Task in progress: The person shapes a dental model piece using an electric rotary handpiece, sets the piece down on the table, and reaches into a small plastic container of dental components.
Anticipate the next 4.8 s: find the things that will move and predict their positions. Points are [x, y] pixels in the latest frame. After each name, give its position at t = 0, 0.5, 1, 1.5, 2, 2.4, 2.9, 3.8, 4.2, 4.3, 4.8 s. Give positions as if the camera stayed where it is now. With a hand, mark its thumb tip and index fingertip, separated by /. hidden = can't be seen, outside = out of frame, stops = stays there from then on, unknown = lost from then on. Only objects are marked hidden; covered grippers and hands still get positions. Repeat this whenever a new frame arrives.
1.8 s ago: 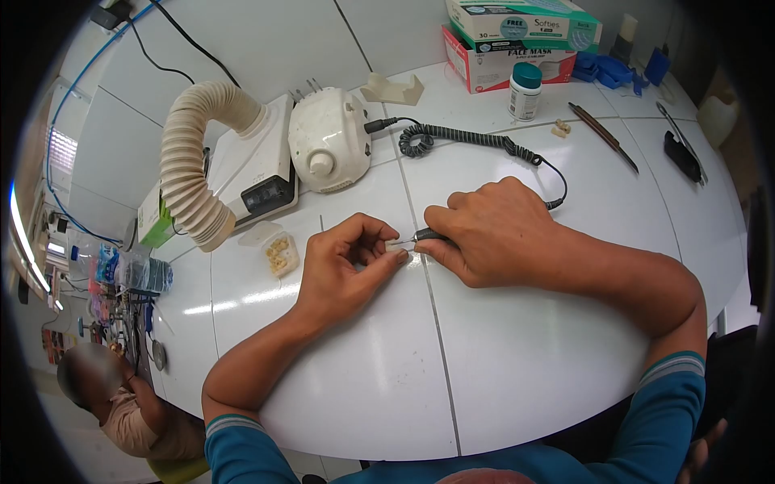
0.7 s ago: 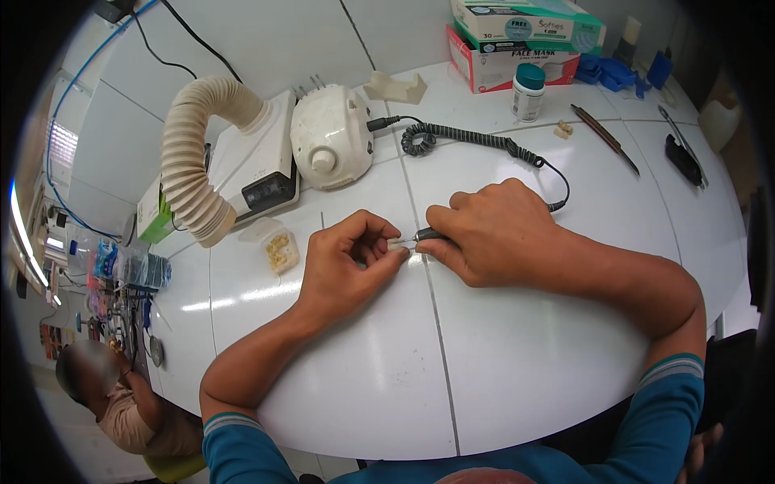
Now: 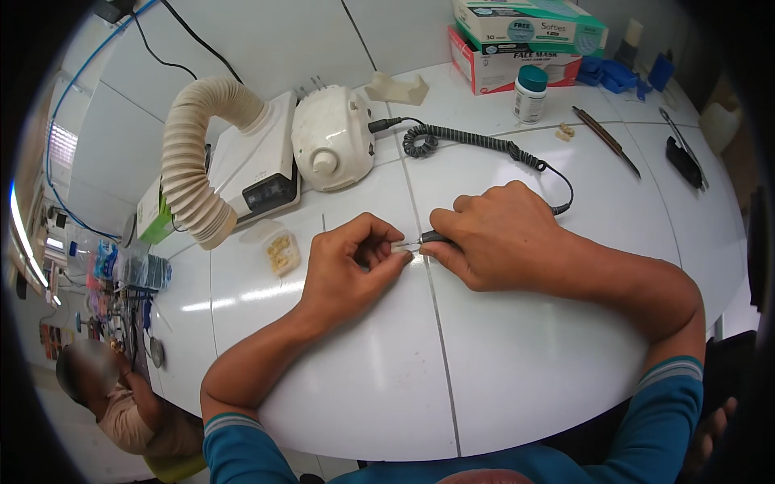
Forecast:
left hand: [404, 257]/[393, 243] [404, 260]/[393, 244] [405, 260]/[393, 245] [406, 259]/[394, 245] [404, 260]/[393, 244] [405, 260]/[394, 244] [405, 260]/[395, 245] [404, 260]/[396, 247] [403, 262]/[398, 247] [401, 260]/[398, 244] [392, 253]/[396, 224]

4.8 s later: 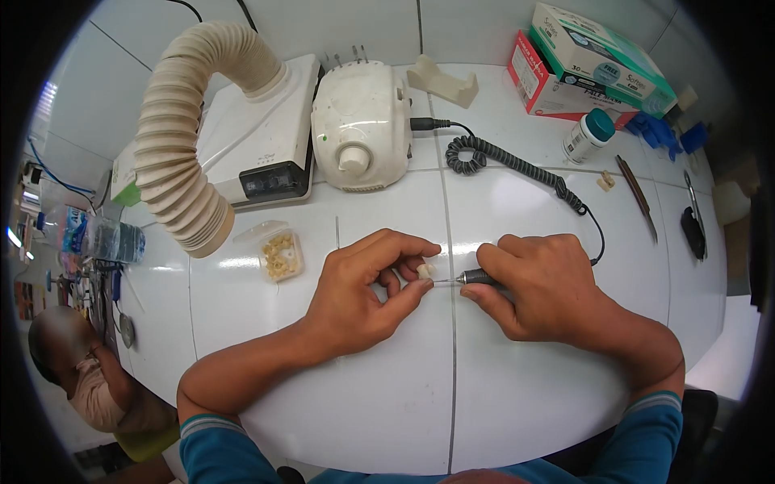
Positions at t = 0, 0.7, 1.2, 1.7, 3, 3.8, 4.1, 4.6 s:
left hand: [422, 284]/[433, 254] [390, 266]/[412, 259] [412, 277]/[419, 253] [419, 282]/[419, 257] [432, 292]/[421, 271] [429, 288]/[417, 273] stops

